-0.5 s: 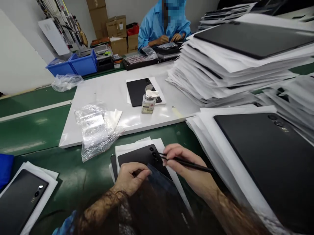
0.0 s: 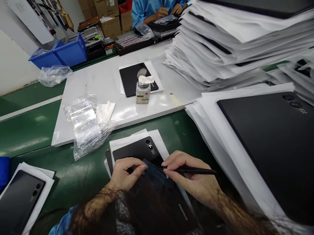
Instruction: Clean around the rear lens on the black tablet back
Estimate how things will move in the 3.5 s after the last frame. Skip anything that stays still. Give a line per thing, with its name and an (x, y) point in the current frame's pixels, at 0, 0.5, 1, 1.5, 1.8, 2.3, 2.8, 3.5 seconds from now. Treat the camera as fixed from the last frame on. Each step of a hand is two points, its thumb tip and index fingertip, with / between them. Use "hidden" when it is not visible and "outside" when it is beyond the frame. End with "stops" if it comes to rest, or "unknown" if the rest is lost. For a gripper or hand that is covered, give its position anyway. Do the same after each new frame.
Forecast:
black tweezers: (189, 170) (176, 140) (172, 141) (171, 142) (191, 151) (191, 169) (200, 176) (177, 147)
right hand: (163, 164)/(168, 173) (157, 137)/(166, 143) (153, 137)/(162, 143) (152, 137)/(160, 142) (168, 149)/(176, 152) (166, 166)/(176, 173) (169, 166)/(178, 173) (156, 143)/(165, 148)

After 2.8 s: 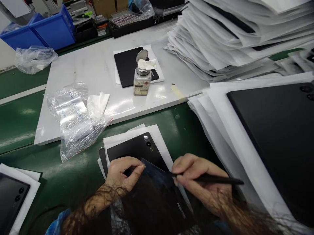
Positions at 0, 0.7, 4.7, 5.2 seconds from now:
black tweezers: (206, 178) (178, 143) outside (154, 61)
right hand: (170, 166)/(181, 174) (155, 139)/(164, 144) outside (143, 60)/(144, 61)

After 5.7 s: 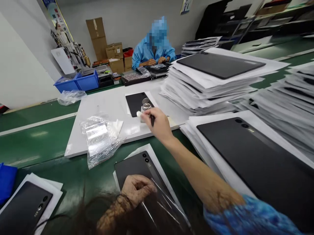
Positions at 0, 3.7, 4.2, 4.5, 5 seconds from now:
small white wipe: (139, 114) (149, 128) (147, 106) stops
black tweezers: (152, 119) (162, 138) (158, 111) (175, 164) (185, 175)
clear plastic film sheet: (159, 208) hidden (150, 201) (149, 199) (153, 206)
right hand: (141, 114)/(141, 117) (151, 127)/(149, 131) (149, 102)/(148, 104) (166, 158)/(159, 167) (165, 176)/(172, 182)

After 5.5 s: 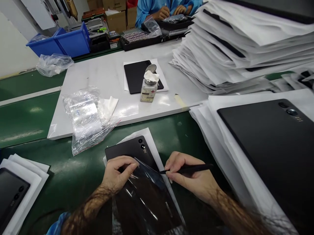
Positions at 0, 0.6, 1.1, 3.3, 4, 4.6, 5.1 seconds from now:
black tweezers: (187, 169) (174, 143) (164, 139) (160, 154) (163, 155) (171, 174) (173, 164)
clear plastic film sheet: (144, 195) (143, 196) (143, 190) (143, 190) (143, 190) (141, 187) (140, 192)
left hand: (137, 162)/(140, 167) (139, 165)/(142, 172) (140, 167)/(142, 172) (140, 167)/(143, 172) (141, 167)/(143, 173) (129, 157)/(131, 163) (134, 160)/(132, 164)
right hand: (161, 169)/(172, 175) (152, 143)/(164, 147) (143, 136)/(154, 141) (153, 145)/(141, 143) (151, 143)/(141, 143) (146, 168)/(150, 168) (156, 159)/(149, 159)

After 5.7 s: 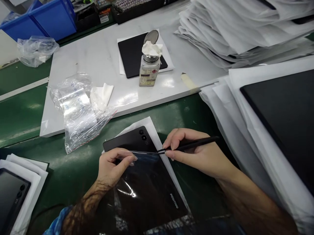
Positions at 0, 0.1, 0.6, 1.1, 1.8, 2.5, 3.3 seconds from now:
black tweezers: (189, 145) (188, 145) (191, 148) (173, 136) (172, 136) (165, 148) (149, 128)
clear plastic film sheet: (142, 189) (142, 190) (142, 190) (142, 196) (142, 195) (143, 193) (138, 186)
left hand: (134, 154)/(134, 158) (134, 154)/(134, 157) (134, 154)/(134, 159) (141, 161)/(142, 169) (138, 162)/(140, 168) (140, 163)/(142, 169) (135, 155)/(134, 157)
right hand: (157, 150)/(174, 151) (157, 149)/(173, 150) (156, 156)/(178, 156) (146, 133)/(163, 137) (149, 133)/(160, 138) (161, 138)/(143, 137) (143, 119)/(145, 125)

